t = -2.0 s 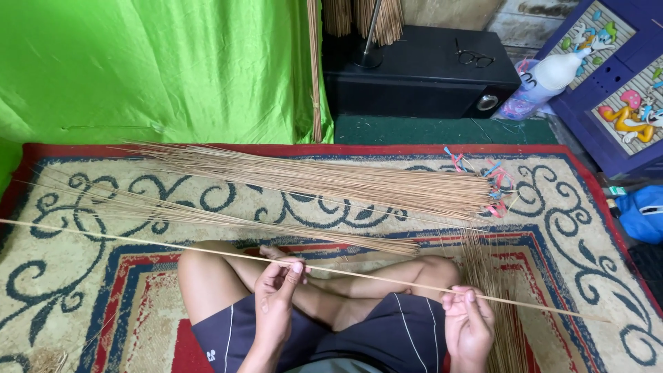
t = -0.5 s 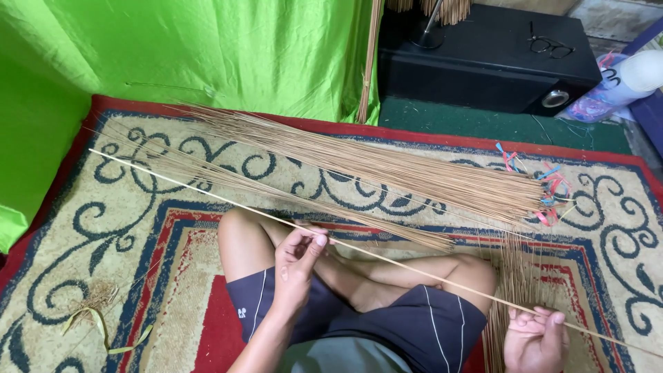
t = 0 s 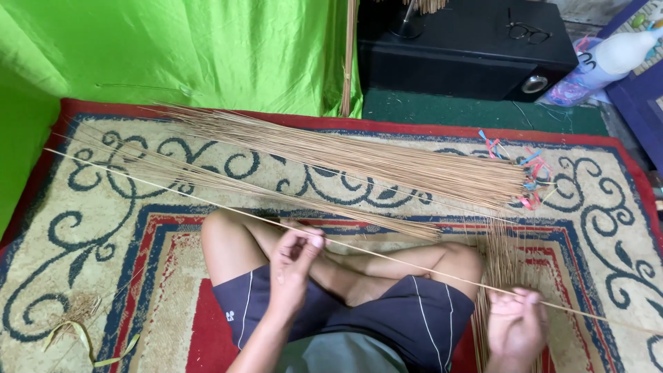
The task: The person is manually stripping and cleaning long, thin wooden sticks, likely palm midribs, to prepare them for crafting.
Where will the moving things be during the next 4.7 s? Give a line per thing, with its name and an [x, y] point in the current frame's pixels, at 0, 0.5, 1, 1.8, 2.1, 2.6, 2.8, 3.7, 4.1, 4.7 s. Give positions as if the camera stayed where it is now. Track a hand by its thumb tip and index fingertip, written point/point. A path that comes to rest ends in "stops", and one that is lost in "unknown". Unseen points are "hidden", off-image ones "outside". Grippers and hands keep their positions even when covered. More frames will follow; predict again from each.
long thin palm midrib stick: [352, 247] [321, 248] [314, 246] [291, 238] [279, 243] [301, 253] [321, 240] [394, 264] [409, 267] [426, 266]
left hand: [319, 242]/[322, 235] [311, 244]/[320, 243] [321, 246]/[334, 251] [322, 246]/[335, 244] [312, 248]/[326, 245] [310, 239]/[323, 248] [280, 225]/[294, 227] [331, 246]/[345, 245] [324, 240]/[339, 239] [302, 236]/[316, 235]
right hand: [531, 298]/[523, 293] [503, 293]/[490, 287] [505, 290]/[487, 282] [510, 289]/[495, 283] [495, 290]/[486, 284] [531, 297]/[512, 292] [571, 307]/[559, 300] [475, 278]/[460, 274] [504, 288]/[492, 285] [482, 282]/[473, 277]

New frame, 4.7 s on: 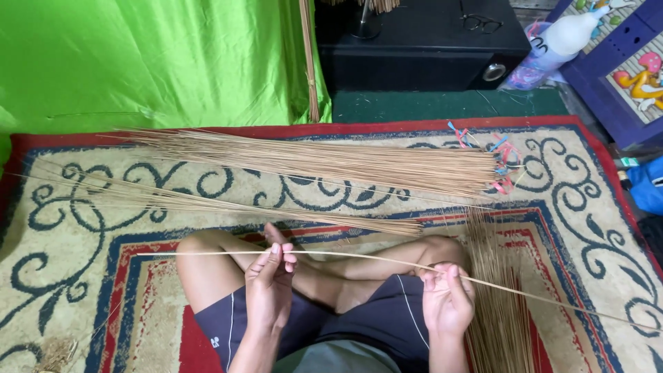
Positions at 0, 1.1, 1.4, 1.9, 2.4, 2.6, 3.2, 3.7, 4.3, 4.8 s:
long thin palm midrib stick: [399, 262] [434, 276] [439, 277] [439, 278] [437, 276] [441, 275] [437, 289] [441, 288] [410, 271] [350, 271]
left hand: [273, 249]/[287, 246] [302, 258]/[310, 251] [282, 255]/[292, 249] [274, 253]/[286, 248] [266, 250]/[280, 250] [252, 246]/[265, 244] [295, 262]/[307, 256] [284, 258]/[299, 250] [163, 244]/[177, 247] [292, 263]/[305, 260]
right hand: [454, 270]/[445, 267] [428, 274]/[416, 269] [437, 275]/[425, 271] [449, 277]/[439, 272] [447, 276]/[437, 270] [460, 277]/[451, 269] [410, 281]/[399, 272] [418, 279]/[408, 270] [499, 283]/[484, 276] [441, 283]/[430, 276]

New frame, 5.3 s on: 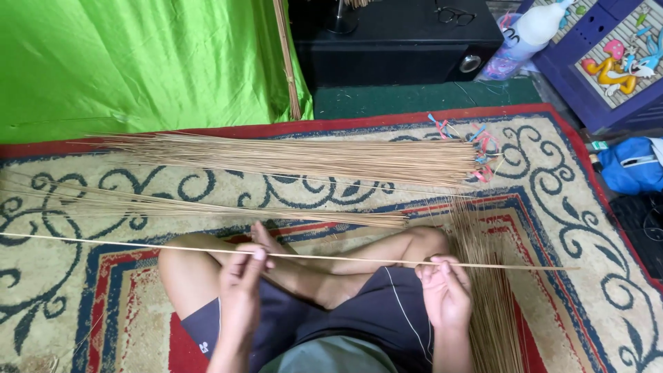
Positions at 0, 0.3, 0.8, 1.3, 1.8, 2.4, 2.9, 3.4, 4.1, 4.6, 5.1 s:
long thin palm midrib stick: [290, 256] [258, 251] [265, 251] [257, 250] [259, 252] [249, 233] [238, 238] [207, 223] [204, 204] hidden hidden
left hand: [261, 254]/[268, 252] [256, 249]/[265, 248] [235, 241]/[251, 244] [240, 247]/[255, 246] [243, 248]/[257, 249] [230, 233]/[240, 231] [241, 239]/[257, 240] [233, 226]/[245, 227] [248, 202]/[241, 205] [261, 202]/[249, 193] [282, 220]/[281, 212]
right hand: [445, 266]/[435, 259] [466, 259]/[452, 255] [464, 269]/[451, 265] [468, 262]/[456, 255] [471, 266]/[464, 257] [470, 265]/[467, 257] [465, 265]/[457, 257] [466, 246]/[468, 232] [394, 214]/[392, 210] [392, 222]/[392, 218] [394, 219]/[394, 212]

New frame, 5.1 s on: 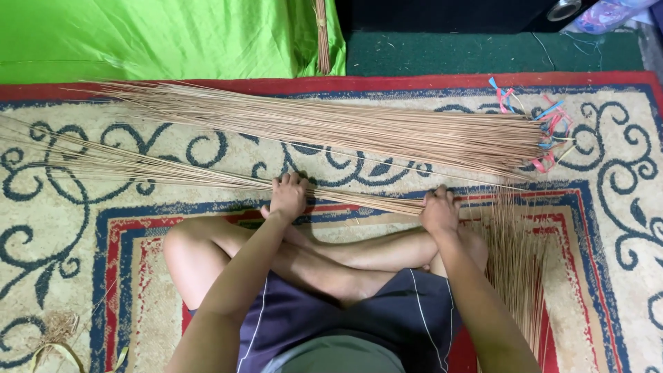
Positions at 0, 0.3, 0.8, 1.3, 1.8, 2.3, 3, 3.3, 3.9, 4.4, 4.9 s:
left hand: [301, 196]/[301, 187] [300, 196]/[300, 189] [300, 198]/[301, 192] [300, 197]/[302, 190] [305, 202]/[301, 198] [300, 199]/[295, 199] [301, 202]/[296, 200] [301, 198]/[297, 198] [302, 202]/[300, 199] [303, 206]/[300, 204] [301, 204]/[297, 204]
right hand: [428, 208]/[429, 199] [408, 219]/[409, 199] [405, 216]/[403, 205] [404, 214]/[404, 206] [405, 215]/[403, 208] [438, 210]/[429, 193] [452, 175]/[421, 184] [452, 178]/[423, 181] [434, 197]/[429, 186] [437, 197]/[433, 186] [438, 183]/[415, 188]

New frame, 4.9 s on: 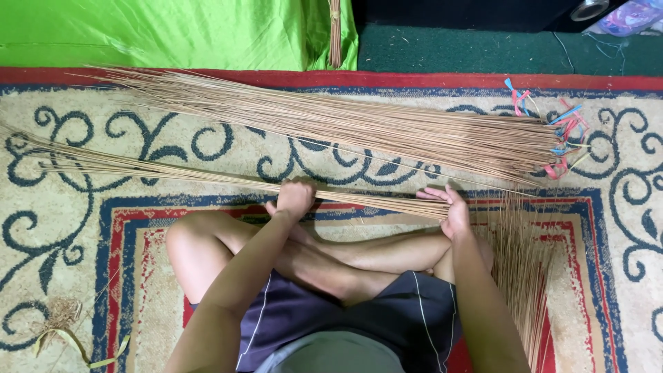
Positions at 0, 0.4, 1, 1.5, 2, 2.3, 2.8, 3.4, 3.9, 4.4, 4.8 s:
left hand: [308, 198]/[304, 197] [306, 199]/[304, 198] [306, 197]/[303, 197] [306, 199]/[303, 197] [311, 194]/[307, 198] [308, 191]/[306, 198] [314, 195]/[313, 185] [312, 185]/[315, 183] [317, 187]/[315, 183] [309, 196]/[312, 186] [309, 198]/[312, 187]
right hand: [451, 184]/[427, 187] [448, 182]/[424, 188] [446, 181]/[423, 184] [442, 179]/[418, 188] [392, 218]/[393, 193] [397, 212]/[400, 207] [403, 206]/[403, 204] [404, 208]/[406, 195] [411, 204]/[414, 190] [478, 184]/[452, 181] [466, 177]/[435, 177]

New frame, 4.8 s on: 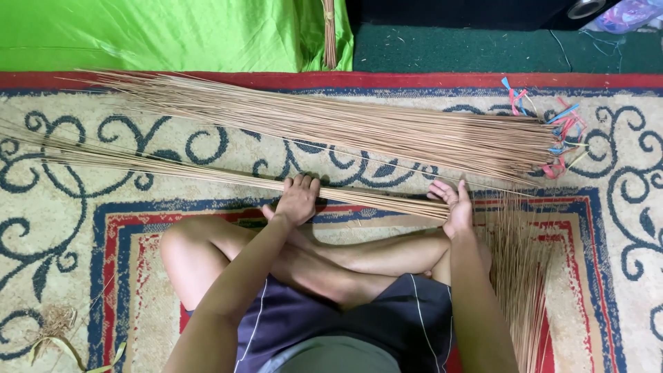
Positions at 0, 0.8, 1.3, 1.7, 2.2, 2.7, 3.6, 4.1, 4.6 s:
small bundle of palm midribs: [230, 178] [227, 178] [227, 178] [228, 181] [236, 180] [230, 193] stops
long thin palm midrib stick: [344, 152] [344, 152] [344, 152] [344, 152] [344, 152] [344, 152] [301, 221] [299, 270] [384, 275]
left hand: [309, 203]/[311, 192] [311, 202]/[312, 192] [311, 200]/[314, 192] [305, 210]/[312, 191] [315, 201]/[318, 184] [326, 173]/[331, 163] [299, 216]/[309, 220] [266, 273]/[277, 276] [271, 273]/[279, 274]
right hand: [465, 179]/[435, 179] [388, 210]/[388, 197] [389, 209]/[391, 198] [389, 214]/[391, 198] [394, 196]/[401, 188] [406, 184]/[409, 175] [437, 247]/[451, 244] [473, 271]/[467, 268] [590, 306]/[582, 305]

